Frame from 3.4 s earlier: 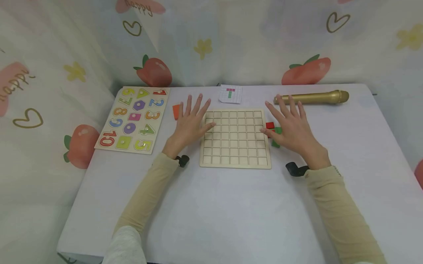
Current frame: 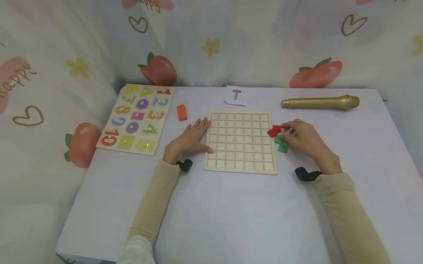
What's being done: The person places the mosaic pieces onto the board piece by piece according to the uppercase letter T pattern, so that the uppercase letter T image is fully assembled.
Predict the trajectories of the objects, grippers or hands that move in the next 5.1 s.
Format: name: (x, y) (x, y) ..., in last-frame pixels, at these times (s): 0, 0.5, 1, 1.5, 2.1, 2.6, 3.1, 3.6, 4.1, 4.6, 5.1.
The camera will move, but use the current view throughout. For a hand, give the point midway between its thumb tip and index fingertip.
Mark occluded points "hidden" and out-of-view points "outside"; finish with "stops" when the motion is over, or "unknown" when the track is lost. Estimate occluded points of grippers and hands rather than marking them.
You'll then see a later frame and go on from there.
red square tile: (273, 133) (273, 132) (270, 129) (256, 124) (249, 121) stops
right hand: (287, 134) (282, 133) (278, 130) (265, 124) (258, 121) (258, 124) (264, 127) (272, 129) (279, 130) (283, 131) (285, 129)

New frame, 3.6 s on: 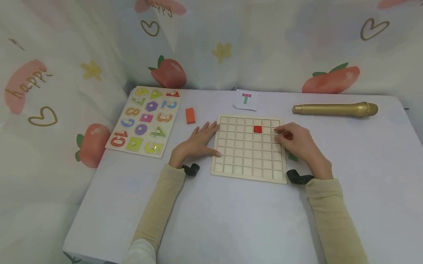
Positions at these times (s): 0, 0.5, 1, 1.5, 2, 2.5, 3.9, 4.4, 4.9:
red square tile: (288, 135) (288, 134) (288, 137) (289, 136) (284, 130) (270, 130) (249, 128) stops
right hand: (282, 135) (290, 136) (294, 137) (296, 135) (292, 128) (279, 129) (258, 128) (263, 129) (265, 131)

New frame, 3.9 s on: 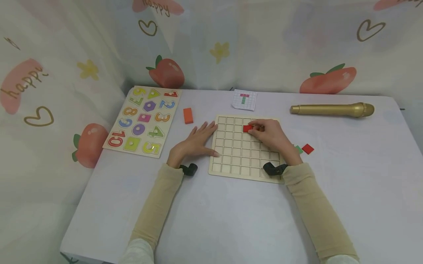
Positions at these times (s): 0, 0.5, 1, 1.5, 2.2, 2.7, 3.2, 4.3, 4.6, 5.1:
red square tile: (307, 149) (307, 149) (307, 149) (307, 149) (307, 149) (307, 149) (308, 148) (304, 140) (303, 138) (295, 132)
right hand: (256, 128) (260, 129) (263, 131) (263, 131) (266, 130) (295, 132) (312, 143) (312, 142) (312, 140) (303, 134)

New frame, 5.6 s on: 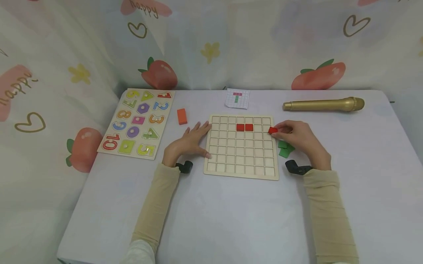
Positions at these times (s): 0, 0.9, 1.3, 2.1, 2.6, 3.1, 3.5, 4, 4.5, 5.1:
red square tile: (272, 131) (262, 132) stops
right hand: (281, 132) (271, 133) stops

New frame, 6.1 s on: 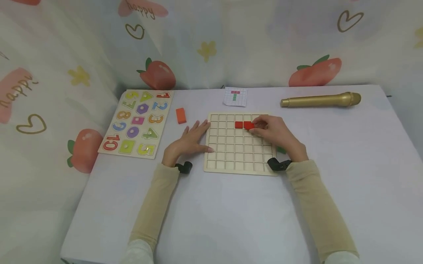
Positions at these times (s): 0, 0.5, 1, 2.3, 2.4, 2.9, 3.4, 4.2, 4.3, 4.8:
red square tile: (249, 125) (245, 123) (246, 123) (231, 124) stops
green square tile: hidden hidden hidden hidden hidden hidden (281, 141) (275, 132) (272, 132) (255, 130)
right hand: (259, 128) (254, 125) (255, 124) (241, 125) (242, 125) (269, 129) (286, 140) (282, 130) (279, 129) (264, 128)

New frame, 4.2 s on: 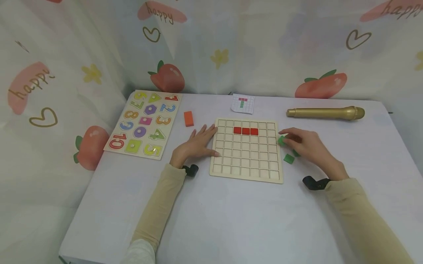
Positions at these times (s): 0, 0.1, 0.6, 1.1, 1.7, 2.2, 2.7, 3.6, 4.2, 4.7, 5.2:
green square tile: (282, 140) (279, 140) (262, 137) (250, 137) (245, 137) stops
green square tile: (295, 153) (295, 153) (295, 153) (295, 153) (295, 153) (295, 153) (297, 153) (299, 152) (295, 150) (289, 147) (274, 142)
right hand: (289, 138) (286, 137) (271, 136) (259, 137) (254, 137) (260, 139) (276, 144) (304, 154) (302, 152) (295, 148) (281, 144)

